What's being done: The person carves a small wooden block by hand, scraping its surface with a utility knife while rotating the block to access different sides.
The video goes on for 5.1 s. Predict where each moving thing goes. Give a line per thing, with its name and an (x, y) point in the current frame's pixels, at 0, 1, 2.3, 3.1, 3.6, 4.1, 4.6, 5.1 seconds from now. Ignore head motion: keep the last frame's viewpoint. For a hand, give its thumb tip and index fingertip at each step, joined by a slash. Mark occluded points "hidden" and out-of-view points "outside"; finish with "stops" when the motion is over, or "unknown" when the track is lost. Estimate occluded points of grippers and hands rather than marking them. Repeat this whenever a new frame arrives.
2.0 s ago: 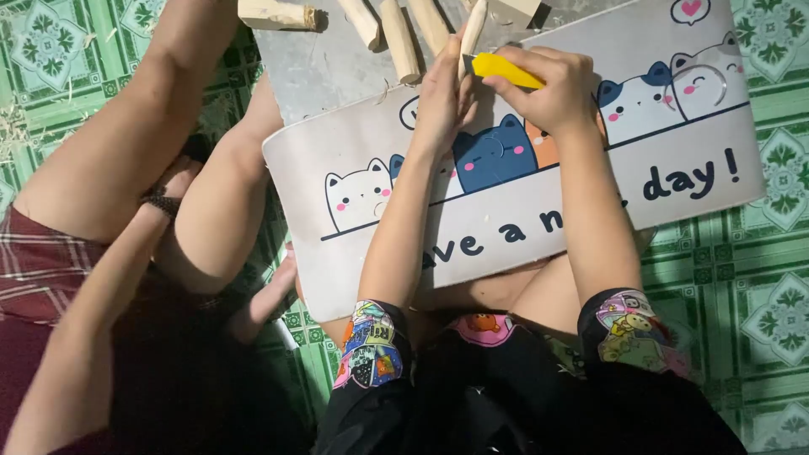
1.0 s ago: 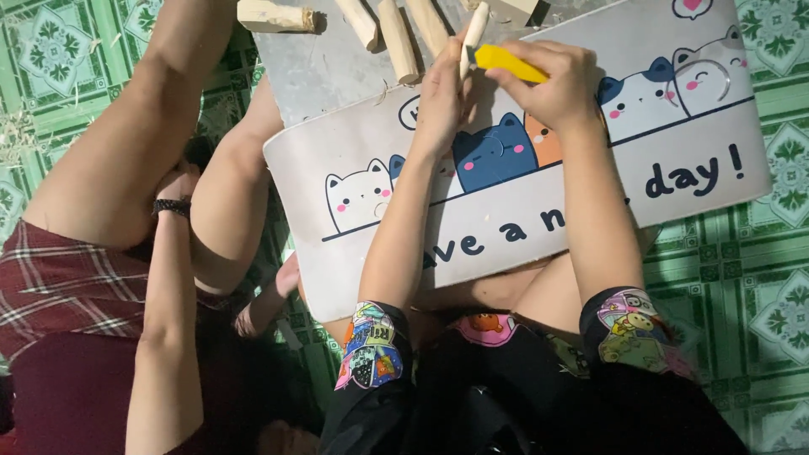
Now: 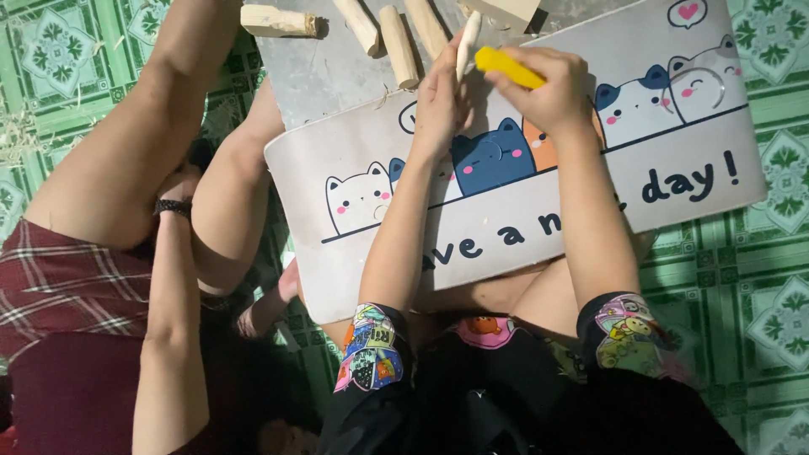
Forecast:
yellow utility knife: (511, 68) (570, 17) (594, 17) (512, 72) (548, 45) (504, 83) (516, 65) (509, 80)
thin whittled wooden stick: (468, 45) (482, 55) (503, 68) (474, 52) (469, 53) (468, 43) stops
left hand: (442, 54)/(462, 30) (457, 63)/(480, 41) (483, 75)/(505, 59) (451, 49)/(483, 27) (443, 53)/(474, 29) (443, 53)/(468, 34) (453, 63)/(471, 39) (453, 60)/(467, 33)
right hand: (491, 71)/(503, 47) (547, 8)/(556, 0) (575, 1)/(577, 1) (492, 75)/(503, 53) (526, 42)/(537, 26) (482, 89)/(494, 64) (492, 67)/(507, 43) (487, 85)/(499, 62)

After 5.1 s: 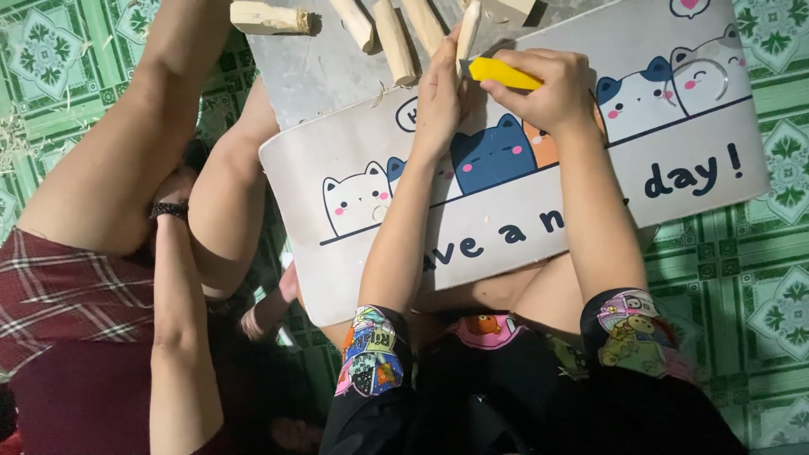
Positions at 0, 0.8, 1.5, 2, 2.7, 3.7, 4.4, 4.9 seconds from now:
yellow utility knife: (507, 75) (510, 72) (553, 40) (549, 80) (549, 80) (528, 30) (495, 55) (498, 47)
thin whittled wooden stick: (466, 37) (469, 41) (469, 44) (460, 27) (461, 27) (443, 35) (452, 36) (454, 36)
left hand: (450, 55)/(463, 27) (452, 59)/(464, 30) (448, 49)/(477, 45) (434, 29)/(471, 35) (433, 26)/(474, 28) (428, 43)/(443, 8) (434, 48)/(451, 19) (436, 49)/(452, 21)
right hand: (485, 80)/(497, 56) (486, 75)/(499, 53) (535, 38)/(556, 17) (469, 322)/(473, 321) (468, 323)/(467, 318) (520, 36)/outside (473, 56)/(481, 26) (478, 49)/(487, 18)

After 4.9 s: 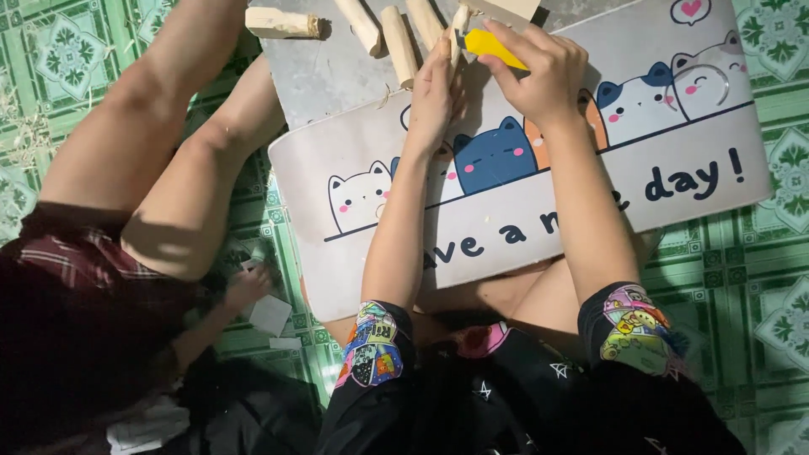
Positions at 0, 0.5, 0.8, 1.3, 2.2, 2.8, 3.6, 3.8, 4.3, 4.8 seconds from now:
yellow utility knife: (498, 49) (600, 10) (500, 62) (591, 5) (530, 31) (537, 32) (513, 54) (513, 55) (511, 59) (511, 62)
thin whittled wooden stick: (456, 39) (480, 55) (460, 46) (499, 66) (471, 58) (469, 55) (460, 50) (461, 50) (459, 49) (460, 61)
left hand: (439, 51)/(455, 25) (464, 65)/(479, 44) (440, 51)/(460, 23) (481, 72)/(498, 48) (451, 57)/(480, 50) (443, 53)/(468, 25) (434, 47)/(459, 17) (439, 48)/(460, 17) (442, 46)/(456, 16) (445, 47)/(460, 23)
right hand: (479, 51)/(487, 21) (588, 1)/outside (482, 63)/(485, 38) outside (510, 29)/(519, 11) (519, 29)/(531, 11) (492, 57)/(502, 36) (493, 60)/(503, 37) (489, 62)/(502, 40) (489, 68)/(503, 45)

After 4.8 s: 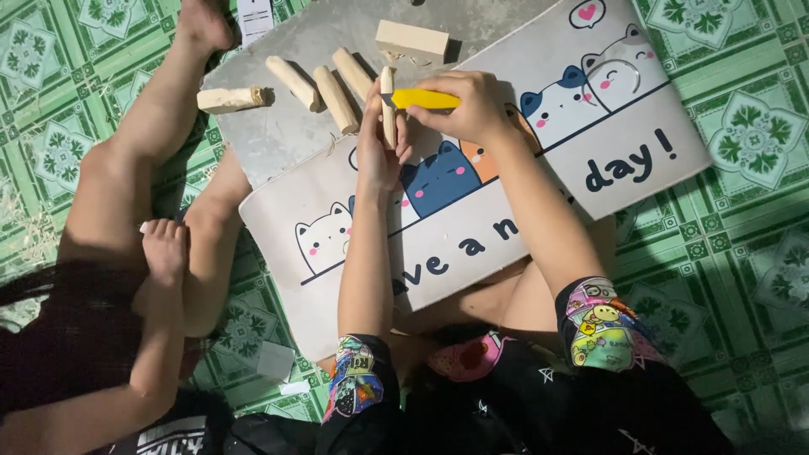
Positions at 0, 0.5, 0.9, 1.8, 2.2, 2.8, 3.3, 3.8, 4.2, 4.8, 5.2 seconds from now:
yellow utility knife: (427, 100) (425, 101) (425, 107) (443, 71) (427, 84) (417, 119) (421, 117) (427, 108) (431, 99) (440, 86) (435, 90)
left hand: (369, 98)/(383, 72) (367, 100)/(384, 74) (373, 100)/(387, 73) (363, 101)/(378, 73) (359, 99)/(375, 70) (364, 101)/(375, 70) (364, 102)/(377, 70) (366, 100)/(387, 70) (359, 101)/(373, 67) (375, 100)/(400, 72) (361, 99)/(381, 69)
right hand: (411, 108)/(417, 87) (410, 110)/(413, 88) (410, 117)/(412, 96) (454, 51)/(413, 59) (417, 91)/(413, 63) (402, 126)/(399, 109) (402, 125)/(402, 103) (409, 113)/(409, 96) (415, 106)/(411, 84) (421, 90)/(425, 72) (419, 95)/(420, 77)

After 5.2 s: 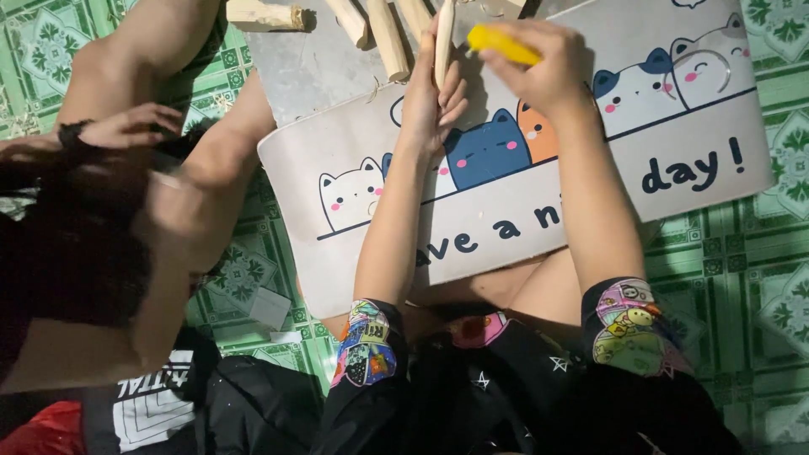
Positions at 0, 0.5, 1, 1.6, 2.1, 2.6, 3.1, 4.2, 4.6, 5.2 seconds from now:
yellow utility knife: (506, 45) (494, 65) (504, 50) (494, 57) (487, 71) (492, 67) (497, 67) (553, 38) (493, 68) (545, 36)
thin whittled wooden stick: (444, 43) (454, 43) (452, 49) (453, 46) (443, 46) (449, 46) (448, 57) (453, 56) (453, 47) (468, 53)
left hand: (417, 41)/(445, 7) (430, 42)/(472, 41) (430, 45)/(460, 27) (433, 52)/(466, 44) (415, 47)/(460, 66) (423, 54)/(464, 75) (418, 52)/(469, 77) (418, 53)/(469, 32) (422, 60)/(474, 48) (446, 61)/(481, 63)
right hand: (485, 49)/(492, 26) (466, 72)/(479, 45) (482, 51)/(492, 25) (473, 59)/(483, 38) (463, 76)/(469, 55) (459, 75)/(476, 49) (474, 70)/(482, 49) (521, 28)/(534, 33) (468, 74)/(479, 50) (519, 18)/(533, 23)

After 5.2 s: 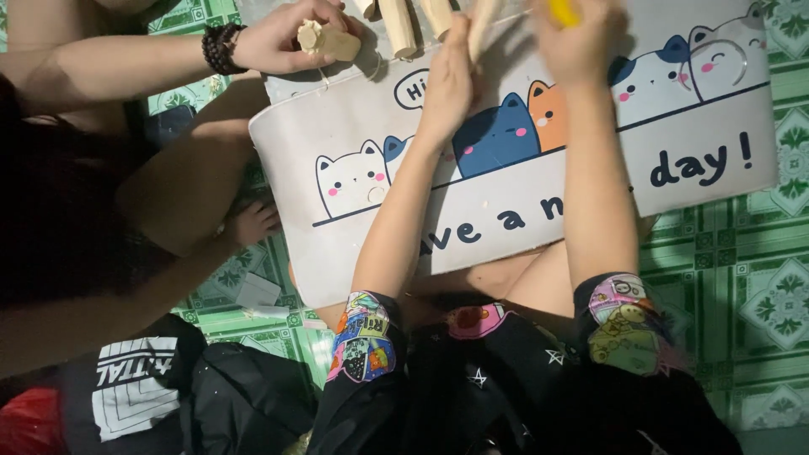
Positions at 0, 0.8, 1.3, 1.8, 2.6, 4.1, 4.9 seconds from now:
yellow utility knife: (561, 10) (508, 41) (556, 5) (522, 30) (514, 48) (507, 50) (508, 54)
thin whittled wooden stick: (480, 25) (469, 6) (475, 16) (475, 17) (475, 16) (464, 28) (465, 29)
left hand: (457, 32)/(491, 37) (438, 22)/outside (444, 20)/outside (447, 20)/(487, 3) (446, 19)/(489, 2) (439, 23)/(481, 31) (441, 24)/(479, 27)
right hand: outside (478, 44)/(496, 21) (529, 1)/outside (496, 31)/(510, 4) (485, 52)/(502, 26) (474, 56)/(489, 28) (474, 59)/(494, 35)

